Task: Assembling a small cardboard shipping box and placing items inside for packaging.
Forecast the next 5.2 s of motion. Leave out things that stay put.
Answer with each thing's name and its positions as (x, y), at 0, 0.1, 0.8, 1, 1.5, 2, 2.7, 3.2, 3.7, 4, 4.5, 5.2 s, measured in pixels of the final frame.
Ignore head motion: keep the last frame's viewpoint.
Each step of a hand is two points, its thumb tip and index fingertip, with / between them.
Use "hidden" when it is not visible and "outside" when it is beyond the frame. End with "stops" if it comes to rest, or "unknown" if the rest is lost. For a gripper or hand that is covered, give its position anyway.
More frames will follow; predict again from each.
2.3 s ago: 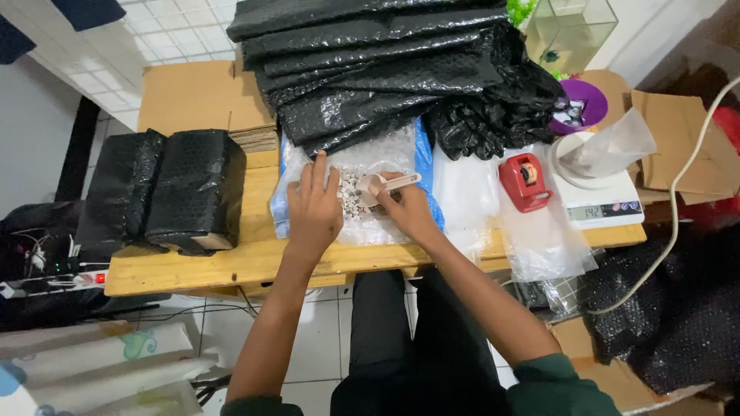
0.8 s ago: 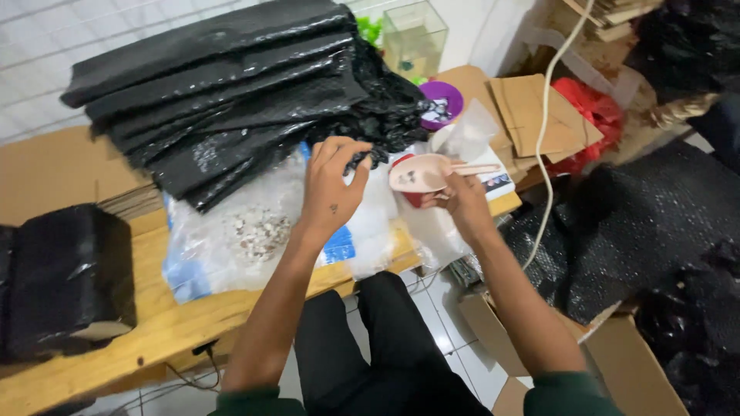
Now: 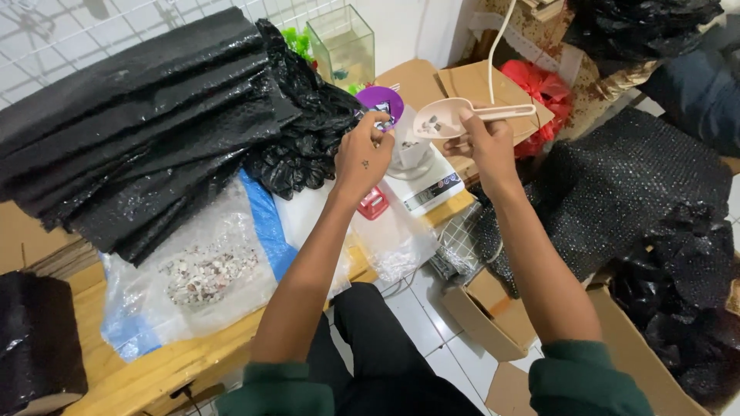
pale pink plastic scoop: (460, 117) (458, 117) (451, 114) (454, 113) (455, 114) (454, 114) (459, 114) (457, 114) (459, 114) (456, 116) (449, 122) (310, 219)
left hand: (388, 135)/(389, 122) (394, 133)/(392, 121) (389, 137)/(397, 121) (400, 136)/(402, 126) (401, 138)/(416, 128) (397, 142)/(416, 135) (405, 141)/(418, 128) (429, 135)/(430, 135) (410, 132)/(402, 127) (406, 137)/(398, 132) (366, 165)/(363, 153) (224, 263)/(218, 270)
right hand: (462, 111)/(461, 110) (462, 113)/(459, 108) (450, 110)/(449, 100) (453, 111)/(452, 101) (453, 111)/(452, 100) (452, 112)/(451, 101) (456, 113)/(454, 101) (455, 113)/(454, 100) (457, 112)/(458, 98) (453, 112)/(456, 97) (444, 122)/(453, 99) (309, 215)/(305, 198)

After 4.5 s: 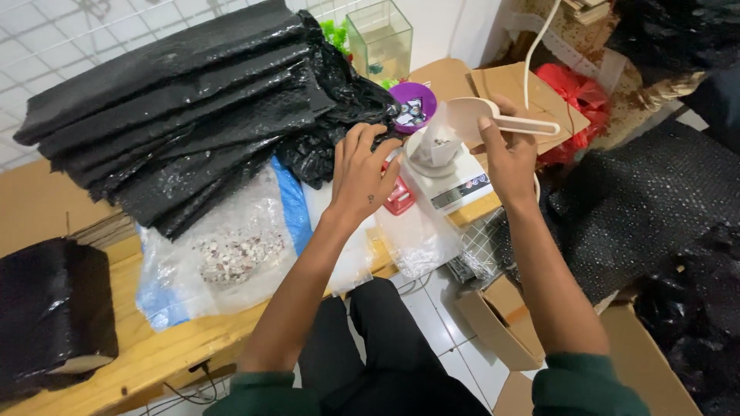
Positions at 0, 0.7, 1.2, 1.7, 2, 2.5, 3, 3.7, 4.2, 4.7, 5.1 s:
pale pink plastic scoop: (488, 120) (339, 208) (269, 234) (266, 241) (270, 238) (304, 223) (397, 191) (508, 126) (502, 115) stops
left hand: (399, 158)/(397, 146) (254, 245)/(248, 251) (231, 271)/(219, 242) (241, 269)/(241, 266) (238, 268)/(247, 260) (252, 258)/(260, 237) (313, 217)/(324, 208) (433, 149)/(441, 133) (440, 144)/(462, 125) (432, 143)/(444, 117) (445, 150)/(468, 124)
right hand: (483, 120)/(493, 97) (339, 204)/(336, 187) (269, 237)/(267, 216) (258, 243)/(263, 226) (261, 235)/(267, 226) (307, 216)/(302, 212) (408, 186)/(399, 184) (516, 123)/(516, 117) (506, 108)/(505, 102) (511, 112)/(510, 103) (506, 117)/(504, 106)

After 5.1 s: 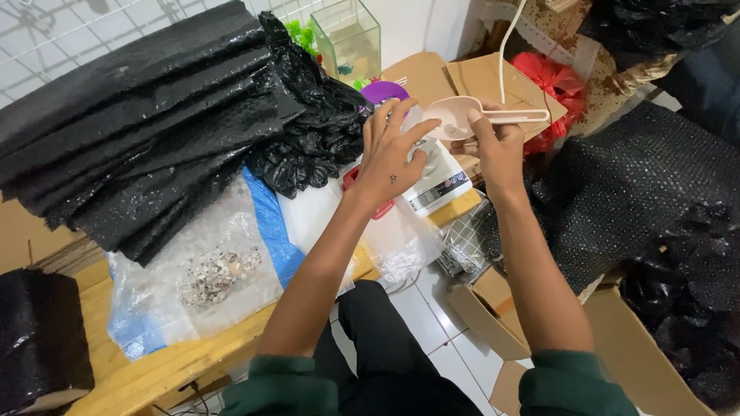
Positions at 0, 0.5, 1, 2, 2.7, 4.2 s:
pale pink plastic scoop: (471, 117) (469, 117) (470, 119) (469, 119) (461, 121) (308, 225)
left hand: (416, 152)/(438, 125) (410, 143)/(437, 127) (399, 145)/(417, 125) (421, 133)/(420, 128) (447, 144)/(449, 136) (217, 264)/(215, 261)
right hand: (474, 116)/(473, 104) (471, 114)/(471, 102) (474, 117)/(473, 105) (471, 115)/(471, 103) (463, 115)/(462, 103) (305, 222)/(302, 210)

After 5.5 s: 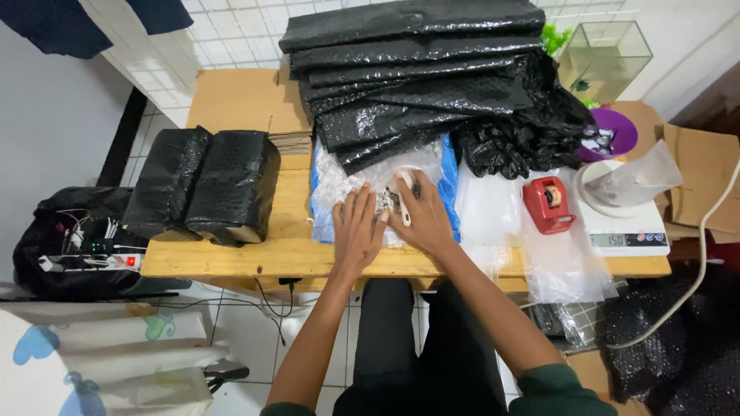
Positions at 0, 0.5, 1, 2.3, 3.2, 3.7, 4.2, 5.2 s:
small brown cardboard box: (250, 102) (250, 102) (250, 102) (252, 96) (219, 168) (387, 174) (462, 160) (424, 199)
left hand: (388, 215)/(374, 194) (387, 212)/(375, 192) (385, 215)/(371, 191) (363, 216)/(357, 202) (380, 221)/(370, 204) (382, 223)/(373, 197) (379, 222)/(380, 207) (432, 225)/(411, 187)
right hand: (389, 215)/(394, 177) (397, 208)/(391, 178) (399, 205)/(394, 182) (305, 129)/(297, 120) (317, 150)/(302, 150) (505, 195)/(493, 186) (547, 224)/(544, 211) (434, 225)/(447, 198)

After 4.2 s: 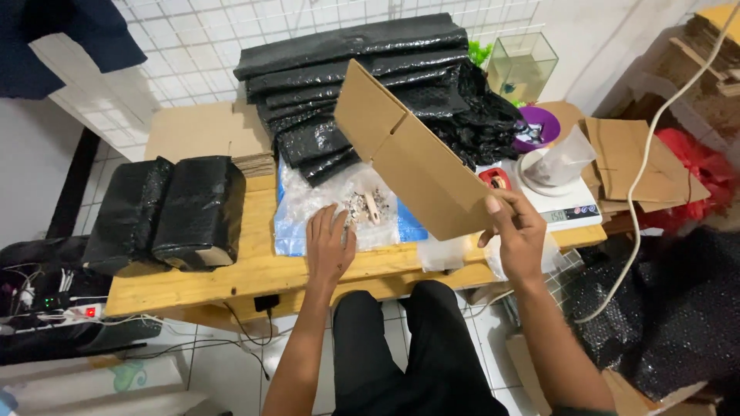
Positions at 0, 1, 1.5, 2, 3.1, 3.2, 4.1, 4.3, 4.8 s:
small brown cardboard box: (414, 156) (391, 195) (401, 196) stops
left hand: (348, 226)/(347, 212) (393, 211)/(371, 183) (364, 212)/(361, 182) (345, 175)/(341, 147) (370, 170)/(375, 167) (377, 169)/(379, 157) (397, 144)/(394, 134) (392, 136)/(391, 126) (385, 133)/(384, 122)
right hand: (493, 201)/(489, 191) (396, 213)/(404, 189) (444, 208)/(443, 169) (460, 236)/(452, 188) (450, 204)/(441, 157) (446, 204)/(436, 156) (447, 222)/(436, 171) (447, 221)/(432, 176) (440, 246)/(424, 188)

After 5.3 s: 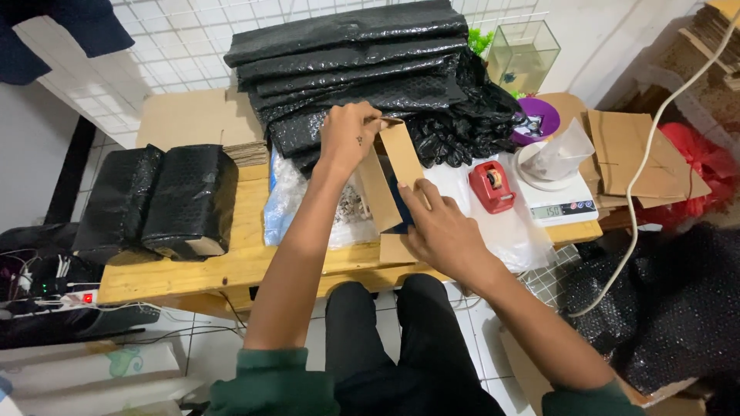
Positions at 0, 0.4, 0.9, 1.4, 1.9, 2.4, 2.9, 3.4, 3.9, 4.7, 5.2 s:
small brown cardboard box: (393, 187) (398, 193) (391, 192) (386, 193) (388, 188) (385, 188) (380, 186) (379, 180) (380, 181) (372, 175) (370, 175)
left hand: (382, 123)/(381, 113) (394, 135)/(395, 125) (386, 143)/(388, 125) (382, 143)/(383, 130) (383, 137)/(385, 124) (385, 203)/(390, 191) (401, 252)/(385, 239) (375, 232)/(385, 243) (374, 229)/(384, 215) (368, 220)/(374, 198) (377, 213)/(376, 187)
right hand: (415, 234)/(402, 190) (415, 239)/(410, 188) (409, 245)/(404, 191) (399, 245)/(402, 190) (397, 225)/(405, 178) (399, 221)/(407, 181) (399, 216)/(406, 184) (413, 204)/(408, 177) (419, 204)/(409, 177) (407, 200)/(401, 171) (393, 208)/(392, 185)

